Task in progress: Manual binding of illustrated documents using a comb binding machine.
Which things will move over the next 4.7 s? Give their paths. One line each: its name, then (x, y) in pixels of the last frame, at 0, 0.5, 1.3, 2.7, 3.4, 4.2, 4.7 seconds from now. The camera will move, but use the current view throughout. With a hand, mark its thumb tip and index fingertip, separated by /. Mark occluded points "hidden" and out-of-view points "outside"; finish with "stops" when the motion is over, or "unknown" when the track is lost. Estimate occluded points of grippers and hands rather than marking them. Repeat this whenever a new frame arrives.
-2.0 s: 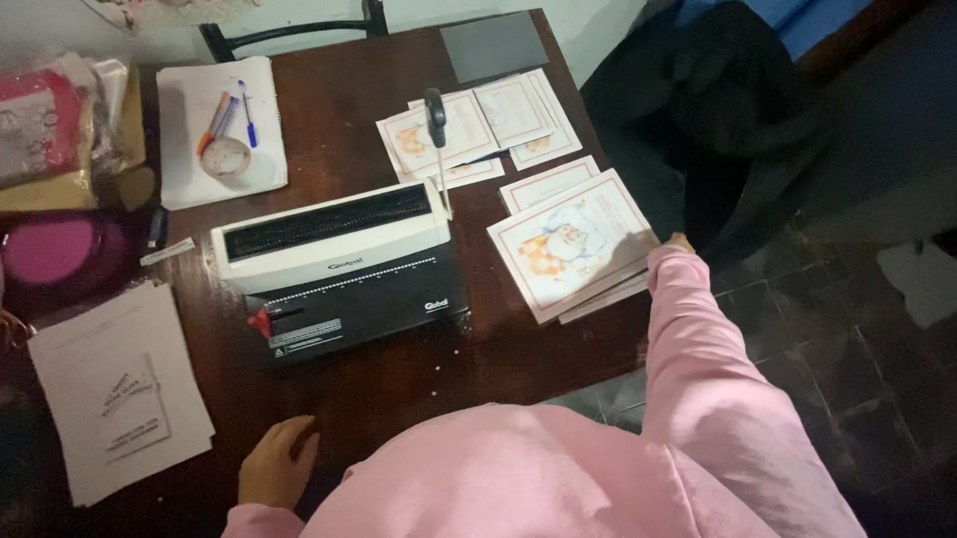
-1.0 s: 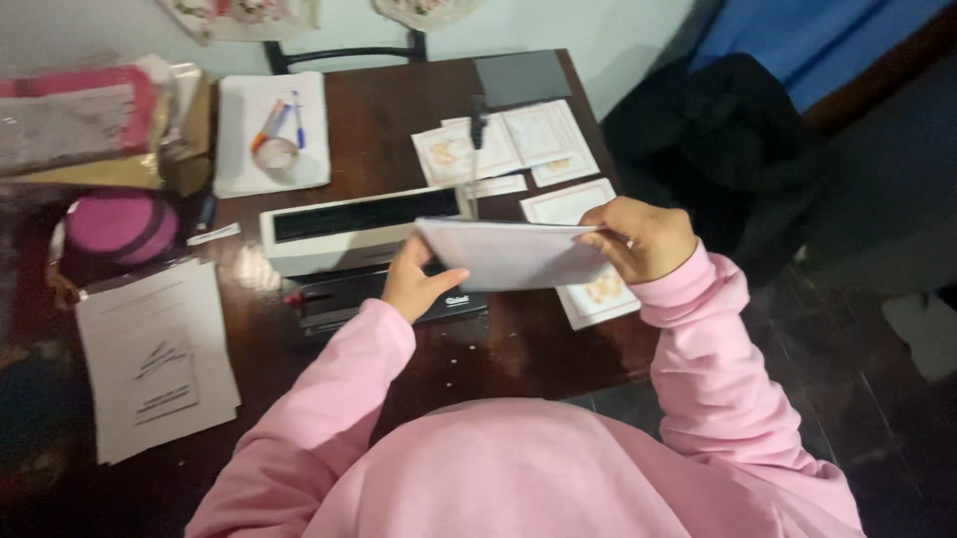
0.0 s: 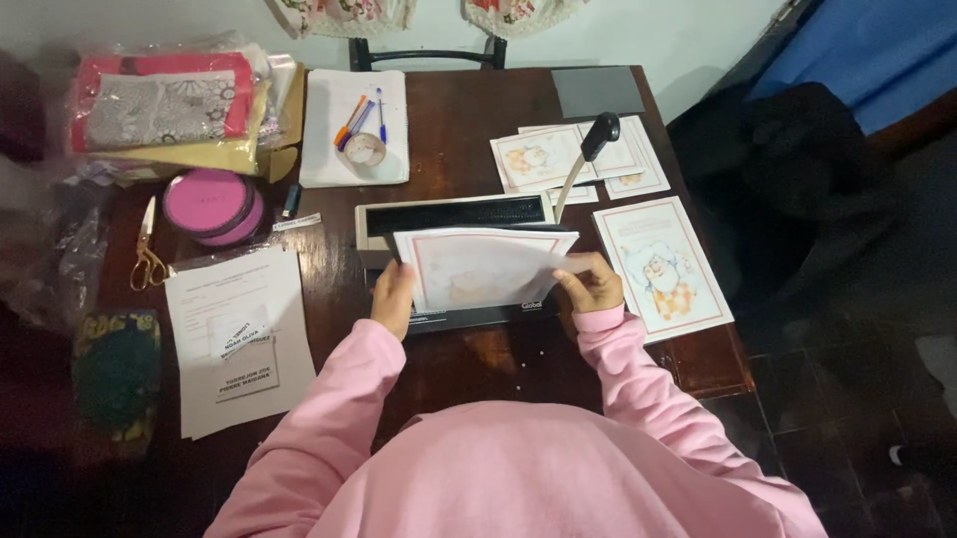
illustrated pages with red-bordered title page: (481, 269) (482, 275) (478, 273) (641, 328) (661, 304) stops
black plastic cover sheet: hidden hidden hidden (836, 296) (502, 276) (482, 268) (480, 280)
clear plastic cover sheet: hidden hidden hidden (828, 293) (502, 276) (482, 268) (480, 280)
left hand: (422, 270)/(426, 258) (424, 269)/(409, 259) (413, 276)/(411, 266) (603, 314)/(604, 304) (438, 292)/(430, 283) (404, 287)/(393, 263) (389, 293)/(393, 277)
right hand: (559, 271)/(568, 268) (555, 281)/(563, 279) (554, 279)/(563, 273) (918, 321)/(939, 320) (563, 274)/(568, 261) (550, 288)/(554, 267) (558, 299)/(560, 277)

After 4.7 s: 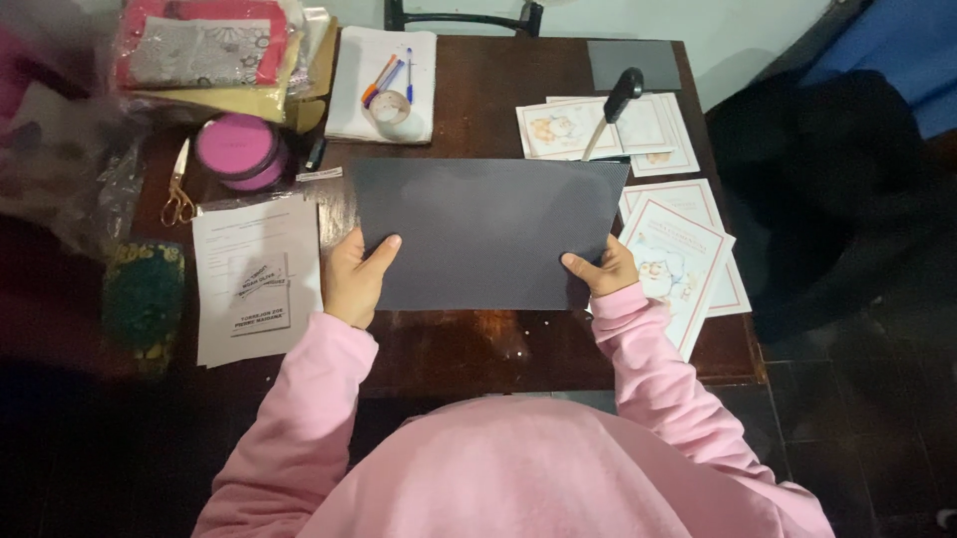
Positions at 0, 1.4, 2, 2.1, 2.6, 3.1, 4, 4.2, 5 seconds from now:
black plastic cover sheet: (486, 235) (504, 252) (491, 276) (490, 275) (490, 277) (487, 279) (489, 277) (484, 280) (478, 272)
clear plastic cover sheet: (486, 235) (504, 252) (491, 276) (490, 275) (490, 277) (487, 279) (489, 277) (484, 280) (478, 272)
binding machine lever with black grip: (610, 117) (610, 117) (610, 117) (610, 117) (610, 117) (610, 117) (612, 138) (615, 178) (637, 238)
left hand: (395, 240)/(400, 226) (426, 252)/(426, 239) (436, 271)/(423, 257) (436, 268)/(423, 253) (436, 268)/(422, 251) (485, 334)/(484, 266) (475, 327)/(493, 271) (466, 316)/(489, 266) (465, 317)/(481, 263)
right hand: (565, 258)/(569, 237) (575, 271)/(581, 252) (546, 284)/(560, 257) (544, 282)/(559, 254) (541, 276)/(556, 248) (540, 277)/(554, 247) (597, 131)/(631, 121) (616, 194)/(613, 184) (638, 271)/(651, 245)

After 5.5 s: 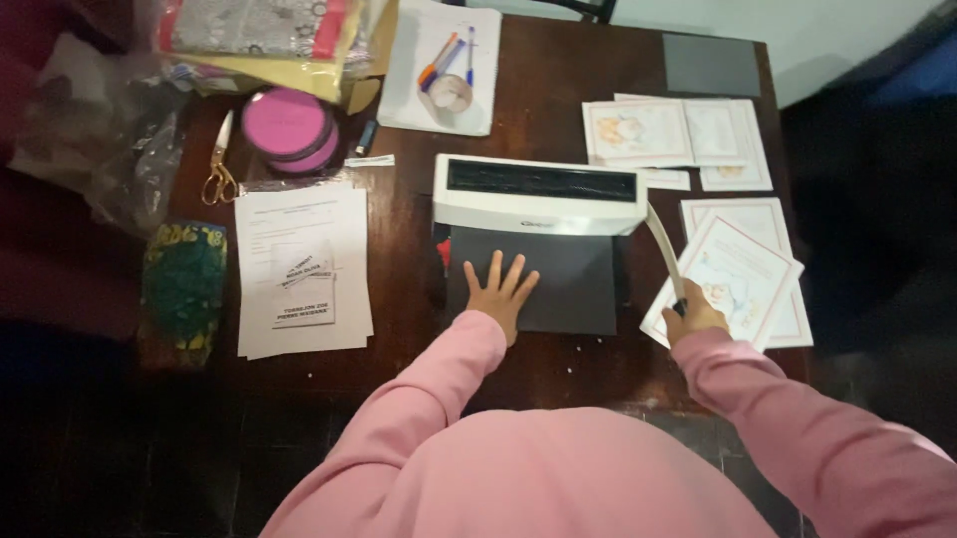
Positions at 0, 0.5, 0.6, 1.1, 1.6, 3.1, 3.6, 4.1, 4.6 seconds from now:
black plastic cover sheet: (532, 281) (549, 301) (537, 302) (539, 285) (539, 287) (646, 264) (818, 239) (814, 289) (892, 332)
clear plastic cover sheet: (532, 281) (551, 302) (539, 303) (541, 286) (541, 287) (613, 259) (312, 251) (325, 265) (338, 268)
binding machine lever with black grip: (674, 284) (664, 316) (652, 310) (698, 264) (719, 138) (724, 153) stops
left hand: (507, 319)/(536, 272) (521, 344)/(553, 291) (515, 345)/(542, 288) (520, 335)/(543, 275) (519, 337)/(544, 280) (610, 381)/(602, 302) (296, 308)/(275, 278) (297, 286)/(290, 268) (345, 270)/(330, 256)
right hand: (667, 316)/(686, 286) (641, 350)/(662, 324) (634, 341)/(655, 319) (707, 295)/(716, 267) (712, 98)/(759, 73) (623, 358)/(605, 348) (903, 321)/(913, 321) (885, 366)/(891, 400) outside

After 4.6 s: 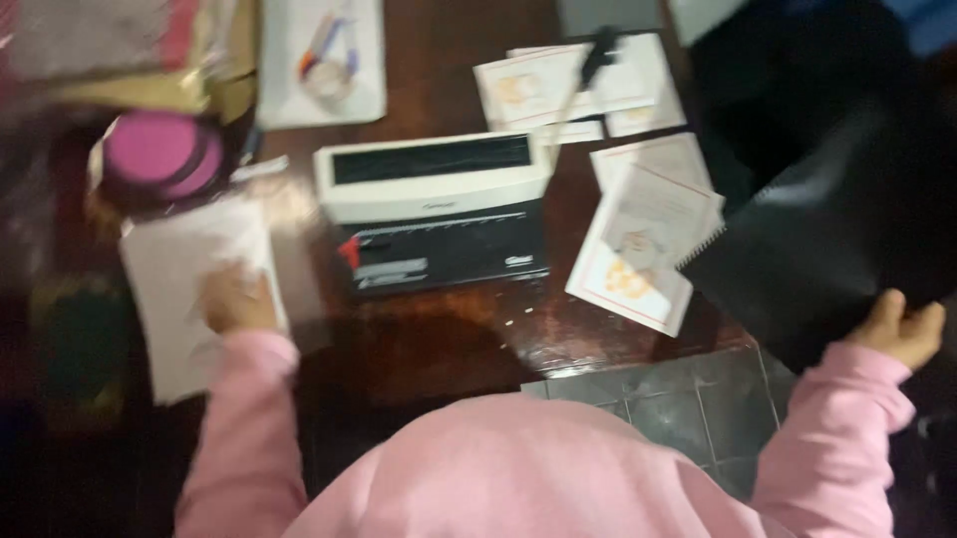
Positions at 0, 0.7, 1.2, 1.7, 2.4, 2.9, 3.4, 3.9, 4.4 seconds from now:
illustrated pages with red-bordered title page: (643, 247) (644, 248) (645, 246) (620, 280) (608, 300) (606, 294) (559, 216) (676, 233) (682, 250)
pages with text and cat drawing: hidden hidden hidden hidden hidden hidden (617, 105) (767, 158) hidden
black plastic cover sheet: (815, 239) (874, 238) (791, 249) (800, 267) (723, 271) (715, 275) (682, 239) (681, 208) (679, 172)
clear plastic cover sheet: (254, 276) (275, 292) stops
left hand: (263, 277)/(243, 266) (619, 262)/(589, 222) (626, 259)/(598, 223) (622, 258)/(600, 208) (612, 247)/(609, 235) (615, 262)/(616, 257) (547, 210)/(525, 197) (658, 227)/(654, 208) (664, 227)/(658, 201)
right hand: (889, 305)/(937, 307) (881, 289)/(897, 292) (804, 282)/(822, 283) (836, 297)/(838, 292) (741, 308)/(741, 303) (735, 314)/(736, 303) (727, 251)/(749, 243) (743, 266)/(757, 245) (735, 275)/(747, 256)

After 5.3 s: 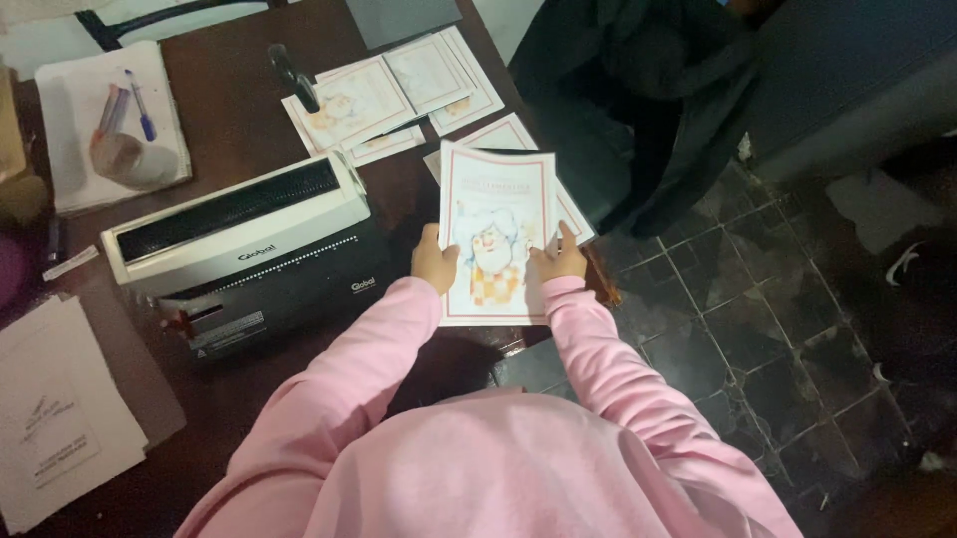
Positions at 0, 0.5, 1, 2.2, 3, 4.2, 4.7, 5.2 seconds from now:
illustrated pages with red-bordered title page: (496, 236) (491, 247) (494, 239) (325, 247) (349, 290) (305, 295) (296, 299) (292, 302)
binding machine lever with black grip: (309, 103) (309, 103) (309, 103) (309, 103) (309, 103) (309, 103) (309, 103) (271, 157)
left hand: (455, 247)/(444, 232) (456, 260)/(444, 247) (452, 255)/(425, 234) (253, 292)/(226, 270) (297, 350)/(270, 337) (314, 358)/(291, 294) (297, 346)/(302, 292) (279, 358)/(302, 294)
right hand: (534, 251)/(562, 223) (532, 255)/(548, 227) (535, 251)/(547, 237) (399, 246)/(400, 232) (421, 292)/(435, 254) (382, 289)/(400, 253) (358, 240)/(377, 218) (148, 43)/(196, 1)

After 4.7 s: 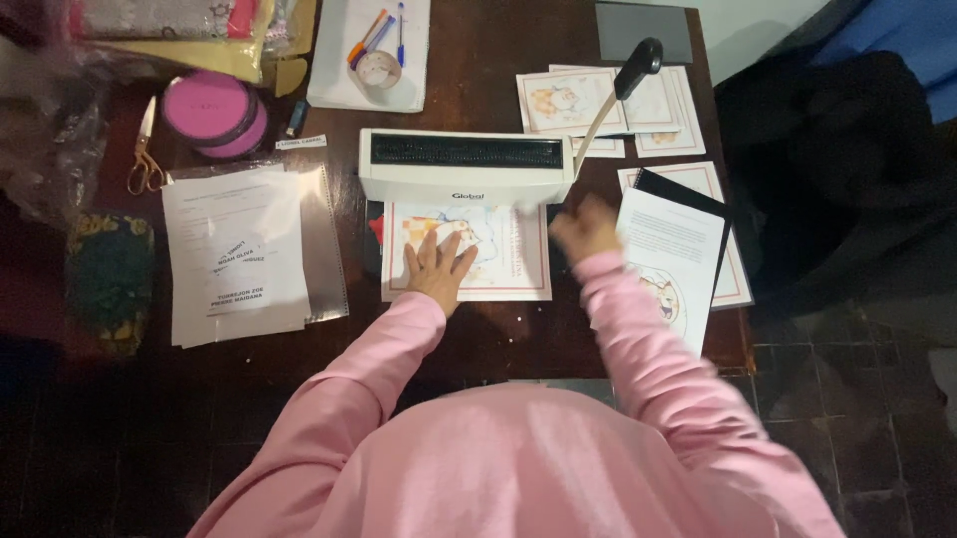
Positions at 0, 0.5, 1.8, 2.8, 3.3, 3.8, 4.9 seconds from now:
illustrated pages with red-bordered title page: (467, 251) (468, 252) (459, 257) (353, 197) (238, 238) (264, 236) (272, 269)
pages with text and cat drawing: (670, 262) (670, 262) (670, 262) (670, 262) (670, 262) (628, 269) (677, 282)
binding machine lever with black grip: (621, 93) (626, 129) (615, 94) (595, 96) stops
left hand: (449, 291)/(473, 247) (436, 295)/(477, 249) (442, 300)/(473, 251) (290, 238)/(265, 222) (214, 259)/(205, 248) (229, 256)/(199, 231) (596, 359)/(633, 318)
right hand: (556, 222)/(574, 210) (592, 6)/outside (634, 46)/(649, 27) (669, 253)/(710, 227) (640, 279)/(674, 263) (659, 316)/(683, 312) (643, 314)/(668, 295)

